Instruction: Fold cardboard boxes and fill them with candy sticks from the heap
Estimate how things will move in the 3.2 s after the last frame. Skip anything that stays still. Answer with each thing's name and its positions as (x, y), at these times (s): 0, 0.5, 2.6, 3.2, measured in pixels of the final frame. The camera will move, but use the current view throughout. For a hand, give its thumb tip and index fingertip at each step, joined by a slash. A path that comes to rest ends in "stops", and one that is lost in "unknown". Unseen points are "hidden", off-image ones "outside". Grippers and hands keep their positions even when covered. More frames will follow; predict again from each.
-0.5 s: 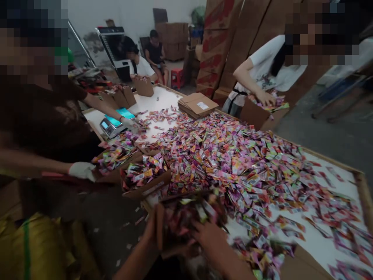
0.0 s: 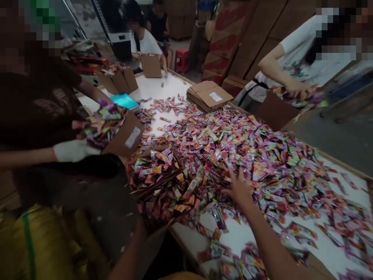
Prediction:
brown cardboard box with white label: (164, 205) (168, 206) (147, 159) (147, 159)
brown cardboard box with white label: (315, 269) hidden outside (250, 254)
left hand: (146, 202)/(163, 204) (133, 179)/(127, 175) outside (240, 231)/(226, 203)
right hand: (222, 189)/(223, 176) (161, 232)/(160, 193) outside outside

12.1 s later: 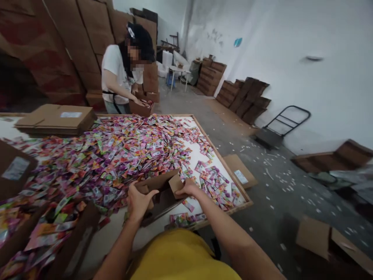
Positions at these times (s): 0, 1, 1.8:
brown cardboard box with white label: (160, 195) (157, 195) (158, 203)
left hand: (154, 189)/(136, 180) (144, 193)/(143, 189) (135, 198)/(139, 190)
right hand: (176, 194)/(181, 182) (164, 200)/(168, 199) (167, 204)/(164, 193)

